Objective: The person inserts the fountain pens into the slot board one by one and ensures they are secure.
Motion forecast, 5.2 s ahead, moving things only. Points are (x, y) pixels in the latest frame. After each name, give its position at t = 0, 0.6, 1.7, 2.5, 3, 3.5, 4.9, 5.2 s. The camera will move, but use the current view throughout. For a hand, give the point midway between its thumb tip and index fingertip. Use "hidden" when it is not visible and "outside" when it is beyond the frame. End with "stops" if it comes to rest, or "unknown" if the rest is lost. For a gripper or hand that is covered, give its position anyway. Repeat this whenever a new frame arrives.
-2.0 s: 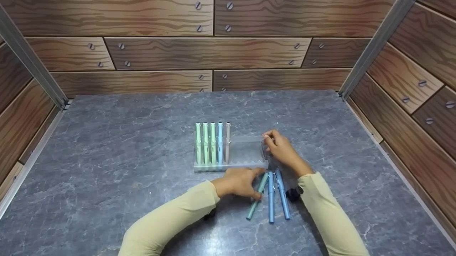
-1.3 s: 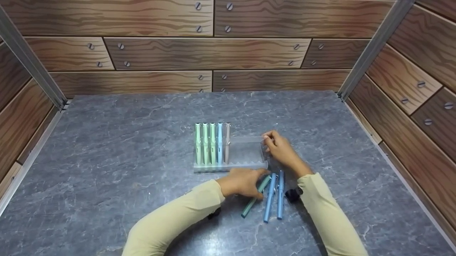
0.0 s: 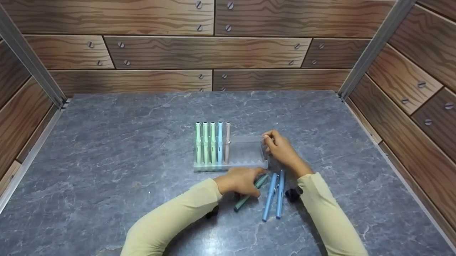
dark green fountain pen: (252, 192) (251, 196) (250, 171) (243, 154) (239, 146) stops
left hand: (269, 185) (267, 187) (261, 160) (253, 144) (250, 137) (248, 136) (248, 140) (248, 141)

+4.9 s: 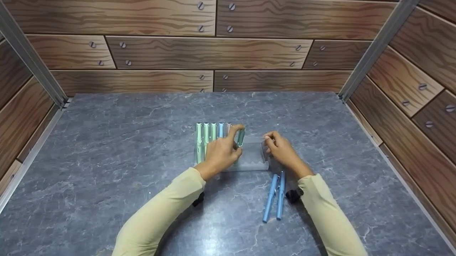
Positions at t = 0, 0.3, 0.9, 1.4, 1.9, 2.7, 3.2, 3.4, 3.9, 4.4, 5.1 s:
left hand: (248, 141) (248, 142) (249, 141) (245, 138) (247, 140) (264, 157) (274, 171) (278, 176) (281, 184) (282, 185) (282, 187)

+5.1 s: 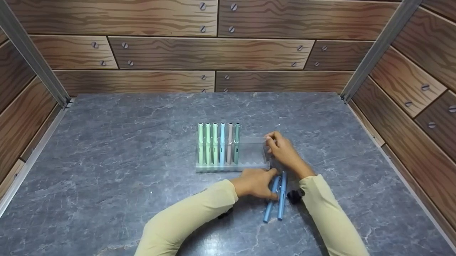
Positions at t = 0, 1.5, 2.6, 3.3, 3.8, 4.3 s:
blue fountain pen: (271, 198) (262, 192) (251, 165) (248, 150) (247, 145) (246, 145)
left hand: (284, 188) (276, 179) (262, 152) (257, 139) stops

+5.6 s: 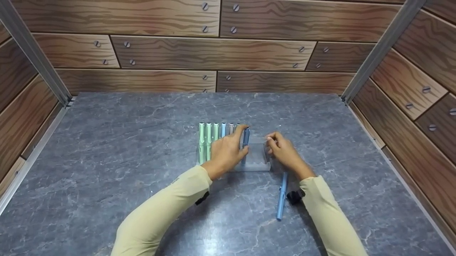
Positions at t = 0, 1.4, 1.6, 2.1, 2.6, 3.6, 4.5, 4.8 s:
left hand: (254, 139) (277, 164) (281, 169) (288, 179) (289, 181) (290, 187) (287, 190) (285, 190)

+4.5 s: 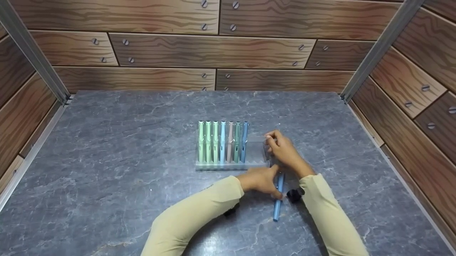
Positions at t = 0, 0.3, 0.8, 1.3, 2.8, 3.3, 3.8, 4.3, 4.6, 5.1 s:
blue fountain pen: (279, 196) (276, 199) (272, 200) (270, 198) (258, 170) (253, 152) (252, 144) stops
left hand: (286, 188) (284, 188) (284, 189) (282, 188) (271, 159) (263, 139) (262, 132) (264, 131) (266, 132) (266, 136)

